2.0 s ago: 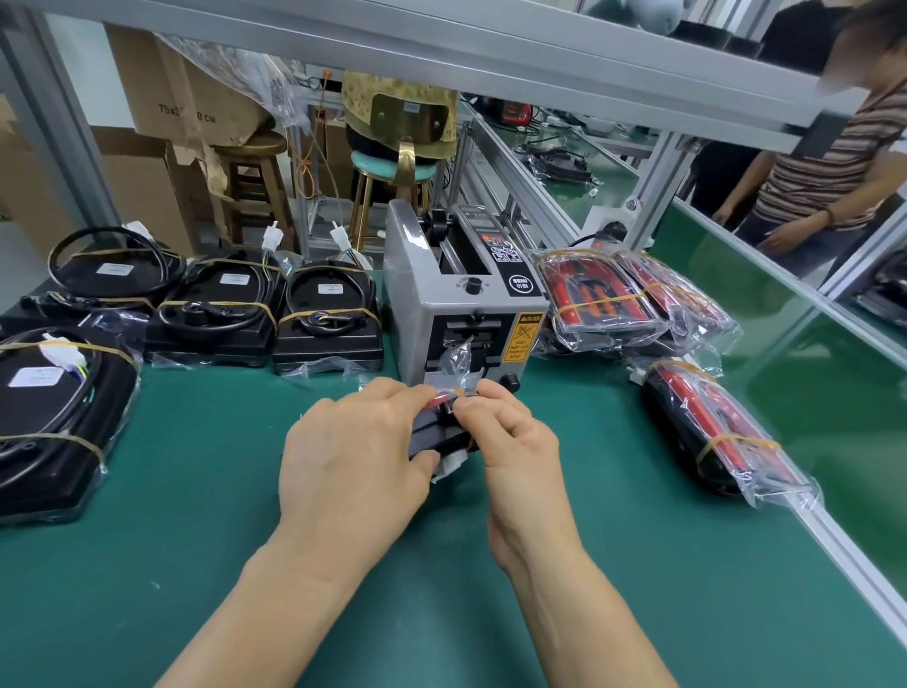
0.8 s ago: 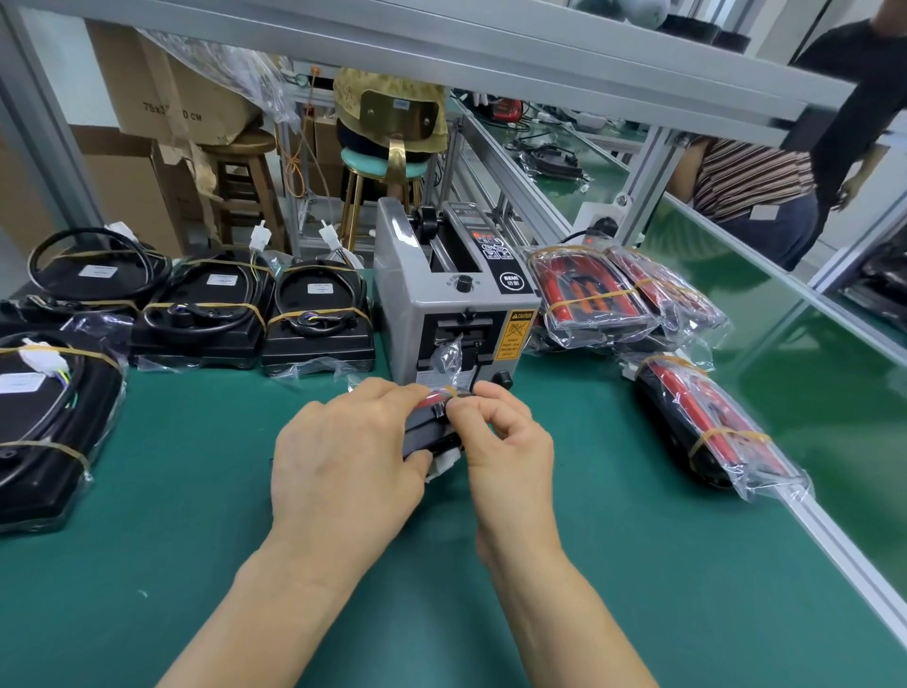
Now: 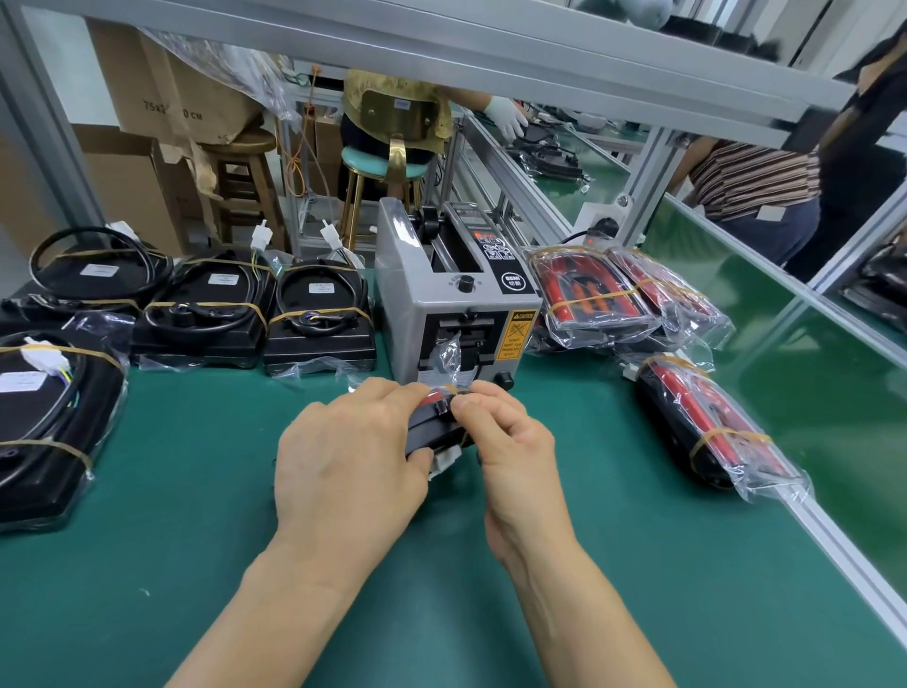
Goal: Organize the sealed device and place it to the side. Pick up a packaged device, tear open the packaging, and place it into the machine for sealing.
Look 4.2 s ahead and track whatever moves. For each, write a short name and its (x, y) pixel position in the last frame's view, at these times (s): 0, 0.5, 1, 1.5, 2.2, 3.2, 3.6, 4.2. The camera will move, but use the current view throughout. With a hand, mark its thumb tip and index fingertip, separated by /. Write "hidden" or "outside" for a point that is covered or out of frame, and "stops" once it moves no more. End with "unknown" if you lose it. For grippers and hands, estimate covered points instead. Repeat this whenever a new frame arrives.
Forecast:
bagged black and red device with cable: (422, 431) (424, 434) (423, 434) (419, 430) (440, 451) (419, 455) (261, 480) (179, 413)
left hand: (413, 475)/(423, 414) (416, 489)/(429, 420) (417, 480)/(429, 418) (415, 466)/(427, 406) (424, 478)/(430, 398) (327, 504)/(327, 382) (219, 507)/(253, 353) (113, 387)/(122, 367)
right hand: (448, 407)/(436, 407) (442, 409)/(436, 420) (443, 407)/(463, 398) (432, 396)/(455, 380) (482, 497)/(513, 357) (462, 501)/(544, 331) (370, 511)/(339, 391) (243, 342)/(285, 319)

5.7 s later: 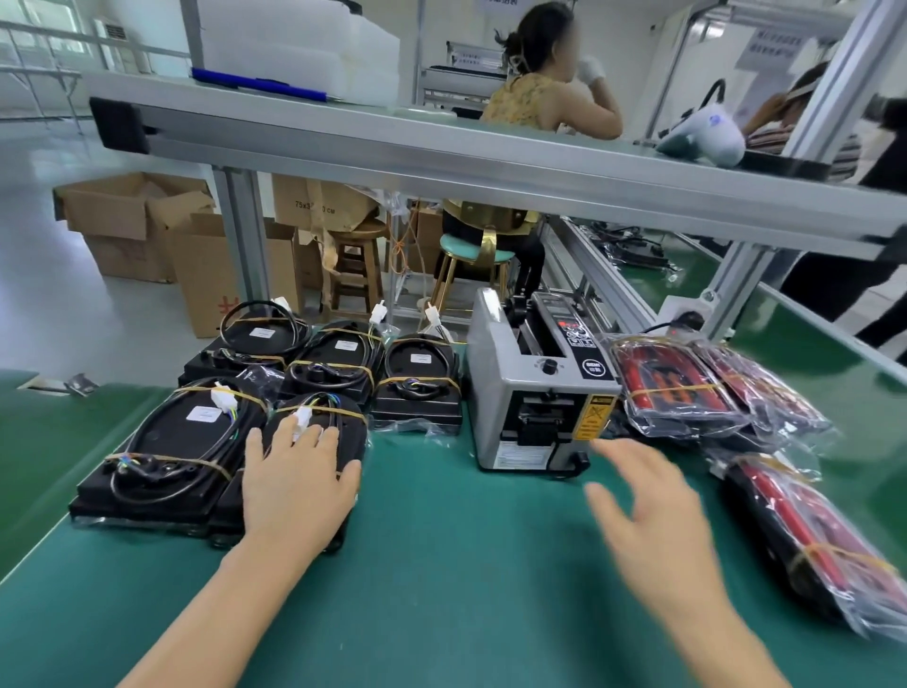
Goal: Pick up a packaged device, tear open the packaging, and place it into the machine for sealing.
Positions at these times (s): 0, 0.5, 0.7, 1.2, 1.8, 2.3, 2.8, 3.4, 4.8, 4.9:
bagged black and red device with cable: (808, 539) (794, 517) (800, 518) (735, 504) (602, 524) (560, 530) (572, 525) (570, 503) (501, 470) (498, 470)
left hand: (352, 448)/(330, 415) (446, 483)/(452, 470) (493, 508)/(505, 488) (597, 523)/(577, 460) (578, 541)/(558, 436) (529, 579)/(525, 439) (521, 542)/(540, 454) (554, 515)/(550, 447) (533, 506)/(491, 424) (528, 504)/(490, 422)
right hand: (591, 498)/(591, 450) (740, 529)/(810, 493) (761, 554)/(797, 501) (710, 568)/(722, 478) (603, 485)/(598, 444) (552, 421)/(563, 469) (561, 480)/(547, 468) (565, 509)/(551, 495) (552, 412)/(554, 414) (550, 408)/(556, 413)

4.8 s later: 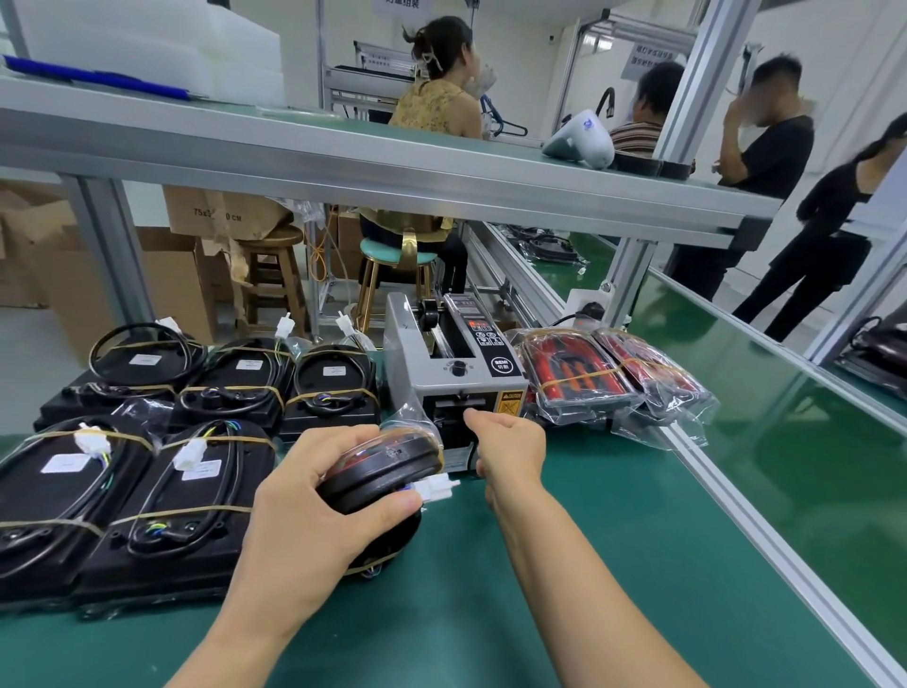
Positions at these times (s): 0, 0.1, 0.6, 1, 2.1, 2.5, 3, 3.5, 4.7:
bagged black and red device with cable: (380, 489) (379, 489) (382, 475) (386, 495) (384, 498) (385, 497) (383, 502) (385, 502) (410, 539)
left hand: (435, 516)/(391, 436) (429, 515)/(390, 434) (438, 504)/(390, 435) (451, 516)/(397, 443) (454, 510)/(402, 445) (451, 510)/(401, 446) (438, 516)/(398, 445) (439, 518)/(401, 445) (392, 552)/(391, 497)
right hand: (465, 412)/(467, 415) (464, 409)/(469, 414) (449, 411)/(448, 419) (418, 470)/(408, 482) (414, 477)/(410, 495) (419, 478)/(421, 455) (402, 479)/(402, 453) (406, 476)/(421, 447) (428, 547)/(418, 478)

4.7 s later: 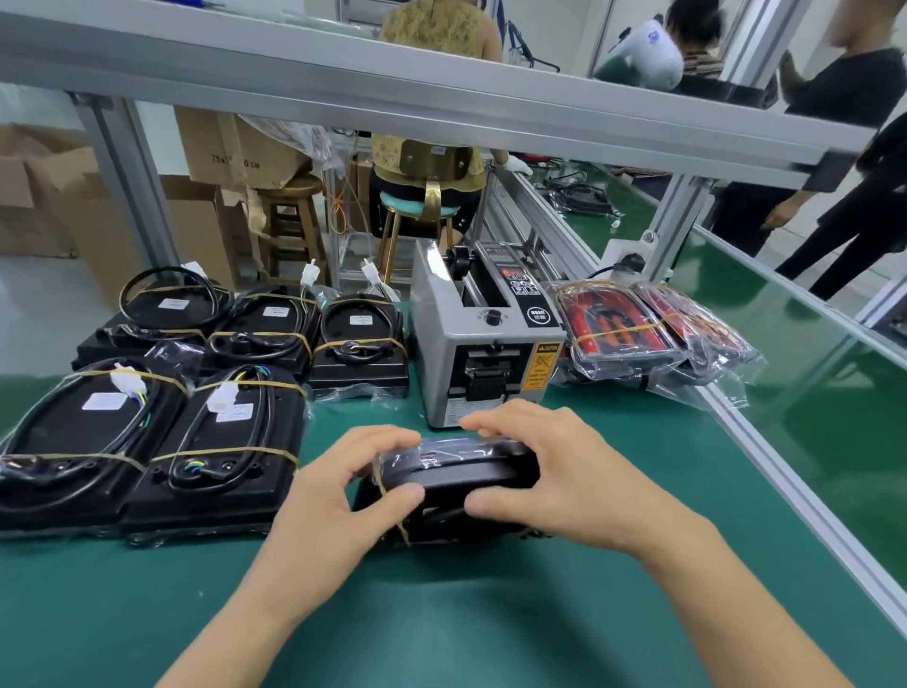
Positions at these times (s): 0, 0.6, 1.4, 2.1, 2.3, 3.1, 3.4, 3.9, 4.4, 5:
left hand: (428, 498)/(427, 445) (419, 499)/(428, 449) (414, 534)/(431, 461) (385, 523)/(389, 451) (408, 519)/(409, 449) (452, 530)/(443, 459) (455, 529)/(446, 461) (455, 525)/(444, 456) (455, 526)/(446, 459) (455, 529)/(448, 462)
right hand: (465, 495)/(454, 427) (443, 428)/(453, 439) (514, 387)/(513, 390) (495, 367)/(513, 373) (521, 354)/(530, 363) (459, 474)/(453, 481) (461, 471)/(456, 476) (460, 470)/(455, 475) (460, 467)/(458, 475) (460, 472)/(461, 499)

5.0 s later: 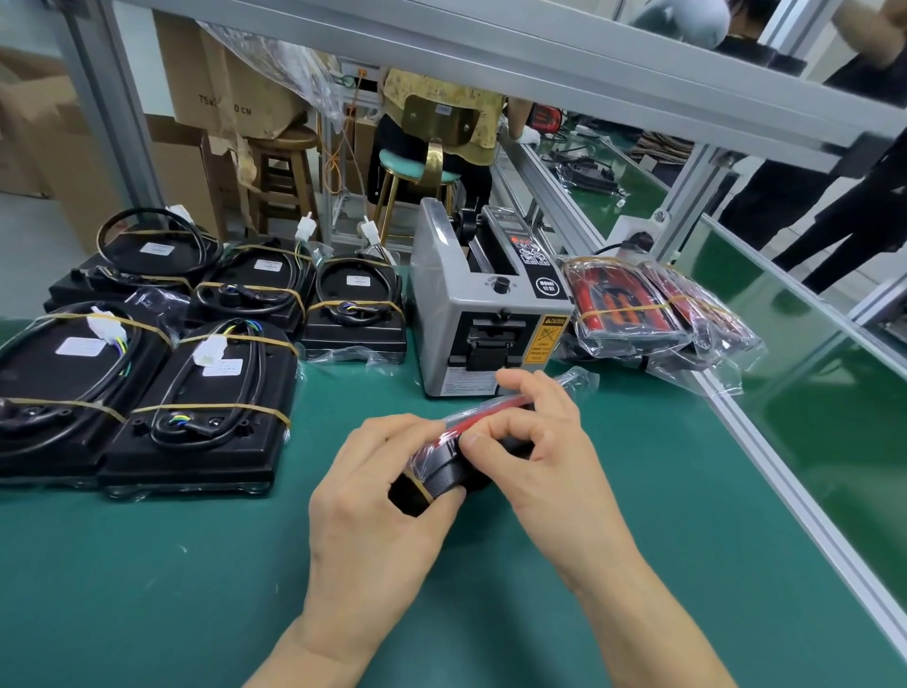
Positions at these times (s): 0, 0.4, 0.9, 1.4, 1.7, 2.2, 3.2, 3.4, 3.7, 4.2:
bagged black and red device with cable: (452, 451) (451, 452) (455, 452) (454, 451) (460, 447) (435, 437) (443, 432) (444, 430) (445, 426) (457, 433)
left hand: (452, 498)/(450, 430) (455, 492)/(450, 429) (453, 494)/(452, 431) (446, 502)/(445, 432) (447, 493)/(439, 428) (431, 471)/(436, 409) (476, 445)/(473, 380) (478, 445)/(473, 379) (481, 441)/(479, 377) (486, 450)/(487, 390)
right hand: (462, 441)/(462, 468) (456, 441)/(463, 469) (446, 445)/(492, 416) (460, 426)/(490, 397) (451, 443)/(493, 375) (520, 408)/(508, 391) (504, 331)/(509, 335) (496, 333)/(504, 336) (505, 363)/(500, 369) (495, 413)/(488, 419)

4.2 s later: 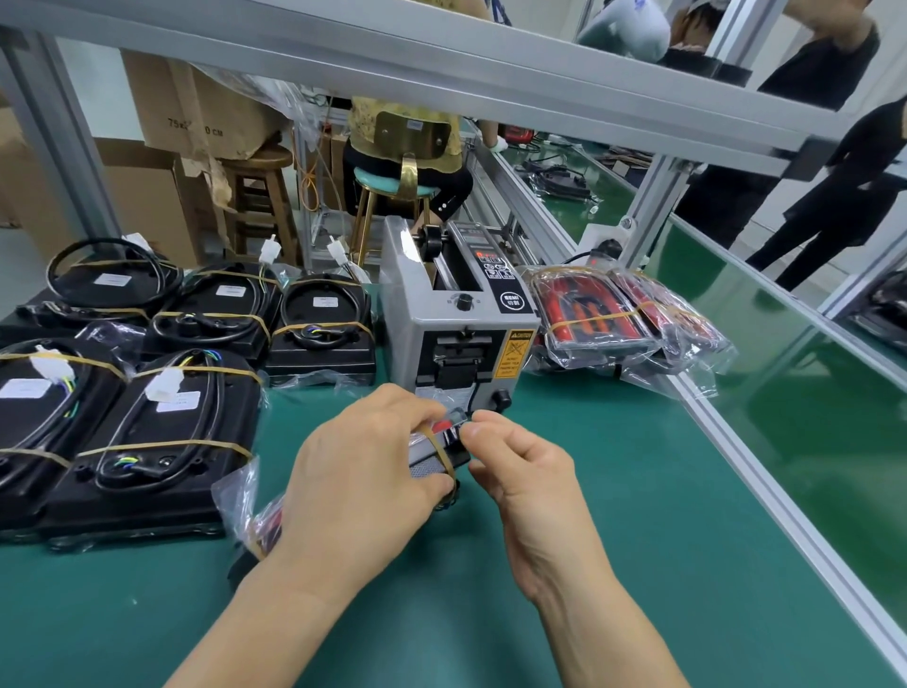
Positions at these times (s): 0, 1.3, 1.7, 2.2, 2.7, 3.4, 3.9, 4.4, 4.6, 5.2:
bagged black and red device with cable: (418, 460) (421, 465) (422, 465) (416, 460) (401, 469) (401, 445) (408, 447) (417, 444) (372, 445) (361, 446)
left hand: (450, 475)/(448, 413) (451, 478)/(452, 421) (452, 474)/(455, 420) (451, 459)/(446, 406) (426, 462)/(419, 376) (425, 409)/(406, 355) (441, 370)/(420, 332) (431, 463)/(432, 371) (388, 435)/(383, 357) (398, 462)/(373, 370)
right hand: (457, 436)/(448, 444) (475, 431)/(477, 419) (453, 427)/(459, 419) (429, 436)/(457, 400) (452, 519)/(481, 374) (434, 461)/(438, 337) (426, 345)/(432, 368) (446, 338)/(435, 365) (492, 371)/(486, 378) (466, 348)/(470, 352)

